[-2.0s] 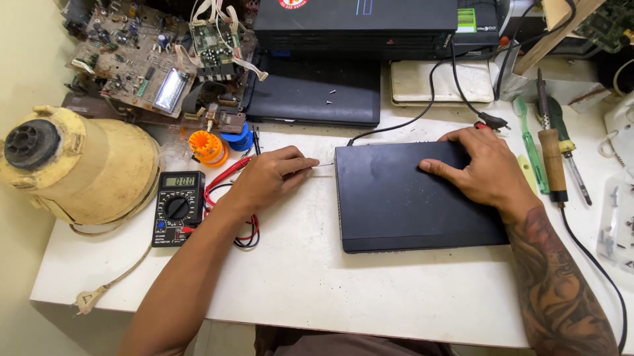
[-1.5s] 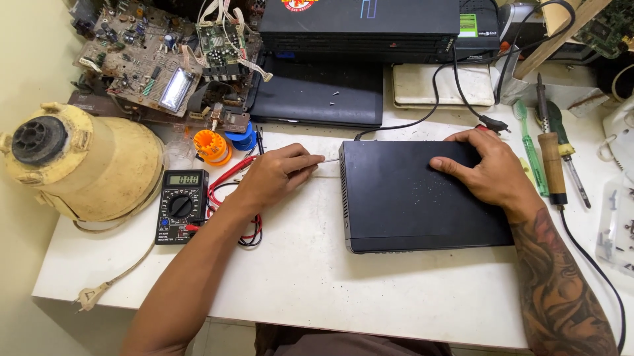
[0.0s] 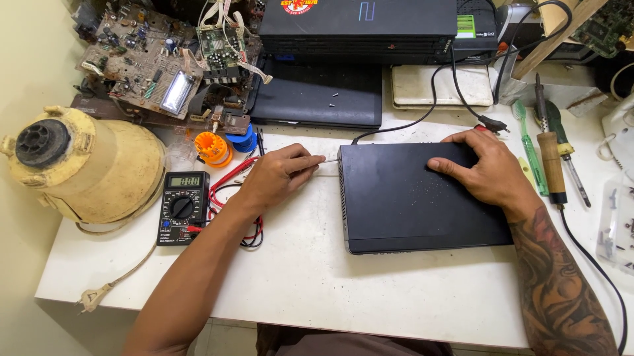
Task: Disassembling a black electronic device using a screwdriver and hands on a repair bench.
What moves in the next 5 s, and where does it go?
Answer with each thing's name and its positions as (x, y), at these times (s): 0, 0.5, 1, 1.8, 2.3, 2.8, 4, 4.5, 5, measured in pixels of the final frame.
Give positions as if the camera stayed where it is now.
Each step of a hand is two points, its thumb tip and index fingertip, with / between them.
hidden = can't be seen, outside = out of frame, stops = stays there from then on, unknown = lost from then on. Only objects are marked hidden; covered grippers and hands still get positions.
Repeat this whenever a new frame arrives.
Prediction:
left hand: (314, 168)/(325, 158) (314, 169)/(325, 158) (316, 165)/(327, 151) (316, 166)/(328, 154) (318, 167)/(328, 154) (315, 161)/(327, 154) (298, 176)/(322, 158) (303, 173)/(313, 167) (306, 176)/(316, 165)

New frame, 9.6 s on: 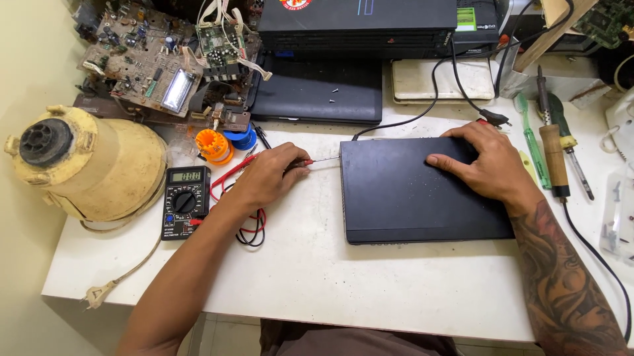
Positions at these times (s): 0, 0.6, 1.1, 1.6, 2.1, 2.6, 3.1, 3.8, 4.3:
left hand: (307, 172)/(308, 162) (310, 166)/(312, 162) (304, 165)/(307, 159) (302, 169)/(302, 162) (303, 167)/(307, 151) (298, 156)/(308, 146) (301, 160)/(304, 150) (304, 160)/(305, 150) (307, 164)/(309, 147)
right hand: (432, 161)/(444, 139) (432, 161)/(444, 139) (432, 162)/(443, 141) (433, 160)/(444, 139) (435, 157)/(445, 137) (449, 149)/(455, 136) (436, 184)/(448, 192) (429, 233)/(468, 239) (417, 215)/(453, 227)

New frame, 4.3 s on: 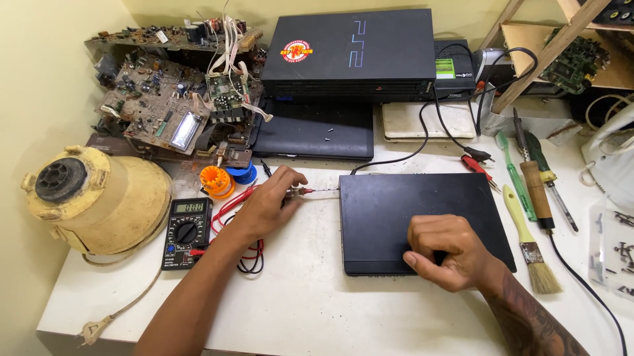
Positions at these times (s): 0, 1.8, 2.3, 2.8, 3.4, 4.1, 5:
left hand: (303, 201)/(304, 185) (305, 196)/(308, 186) (303, 201)/(309, 184) (309, 207)/(307, 185) (308, 198)/(312, 181) (296, 192)/(299, 180) (316, 201)/(311, 176)

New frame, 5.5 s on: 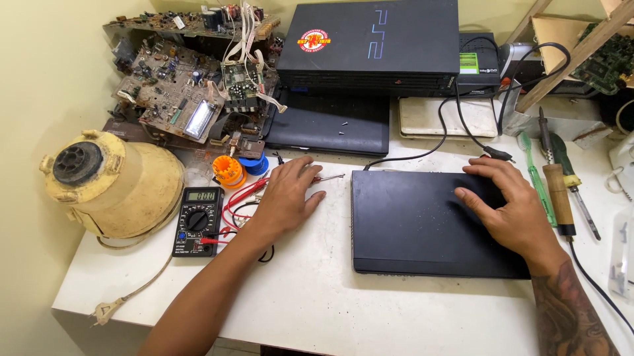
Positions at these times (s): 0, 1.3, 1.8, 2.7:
small red-tipped precision screwdriver: (316, 180) (320, 227) (316, 218) (313, 207)
left hand: (324, 194)/(320, 170) (316, 229)/(328, 229) (318, 222)/(326, 218) (315, 213)/(325, 203)
right hand: (460, 194)/(464, 170) (446, 203)/(458, 172) (448, 199)/(461, 170) (456, 217)/(458, 199)

